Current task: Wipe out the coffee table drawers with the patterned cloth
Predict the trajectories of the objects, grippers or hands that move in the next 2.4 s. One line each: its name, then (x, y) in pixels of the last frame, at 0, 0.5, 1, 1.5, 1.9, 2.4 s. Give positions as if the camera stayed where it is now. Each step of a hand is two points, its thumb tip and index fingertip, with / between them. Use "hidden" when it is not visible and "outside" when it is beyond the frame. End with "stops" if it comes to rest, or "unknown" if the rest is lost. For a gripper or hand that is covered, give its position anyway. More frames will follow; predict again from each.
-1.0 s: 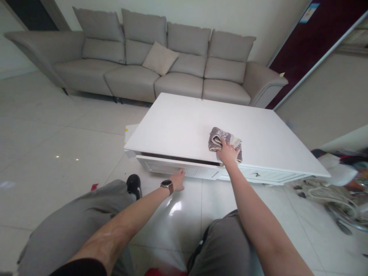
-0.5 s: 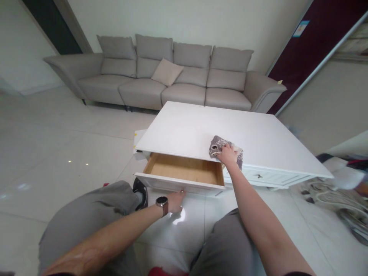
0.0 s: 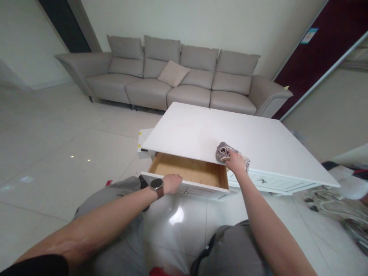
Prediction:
patterned cloth: (231, 156) (225, 157) (224, 157) (225, 158) (200, 187) (179, 168)
wooden drawer with white front: (189, 176) (188, 176) (187, 179) (187, 187) (184, 186) (184, 186)
left hand: (175, 187)/(178, 183) (180, 184)/(180, 185) (179, 192)/(180, 195) (177, 209)/(178, 213) (178, 211)/(182, 213) (187, 215)/(192, 216)
right hand: (228, 159)/(227, 154) (223, 162)/(224, 156) (223, 163)/(222, 157) (224, 165)/(223, 159) (204, 194)/(198, 184) (176, 176)/(177, 166)

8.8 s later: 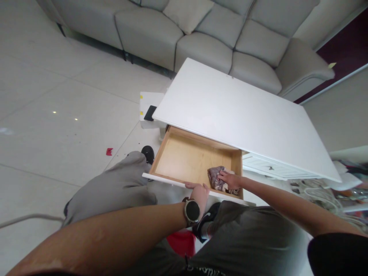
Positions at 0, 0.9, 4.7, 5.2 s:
patterned cloth: (221, 179) (185, 163) (178, 147) (220, 159)
right hand: (227, 188)/(216, 180) (187, 172)/(178, 165) (177, 153)/(173, 152) (224, 162)/(218, 160)

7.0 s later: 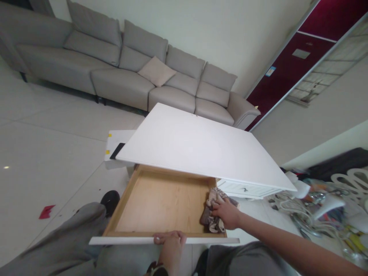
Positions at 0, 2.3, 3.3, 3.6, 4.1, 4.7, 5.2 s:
patterned cloth: (216, 211) (184, 235) (137, 189) (124, 187) (141, 178) (157, 200) (165, 195)
left hand: (169, 243)/(175, 234) (167, 213)/(167, 216) (194, 199)/(194, 194) (198, 198)/(201, 194) (198, 202)/(201, 196) (164, 202)/(163, 200) (170, 217)/(174, 190)
right hand: (222, 224)/(214, 219) (161, 237)/(156, 232) (144, 193)/(139, 187) (131, 201)/(119, 197) (149, 190)/(141, 186) (190, 225)/(183, 217) (182, 255)/(175, 246)

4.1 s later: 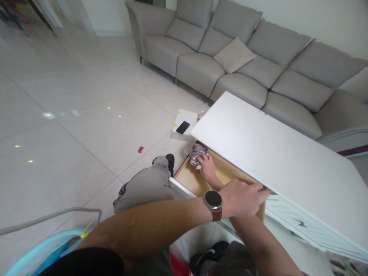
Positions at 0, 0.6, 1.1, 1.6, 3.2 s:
patterned cloth: (198, 154) (209, 177) (209, 176) (211, 173) hidden
left hand: (260, 199)/(263, 197) (215, 182)/(213, 180) (208, 195)/(217, 177) (208, 179)/(216, 171) unknown
right hand: (201, 166)/(196, 160) (231, 212)/(224, 202) (223, 227)/(216, 218) (222, 227)/(214, 218) (225, 233)/(218, 226)

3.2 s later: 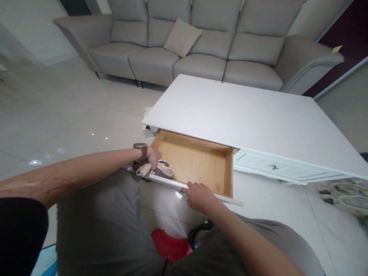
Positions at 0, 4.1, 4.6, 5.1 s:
patterned cloth: hidden (172, 155) (178, 152) (188, 154)

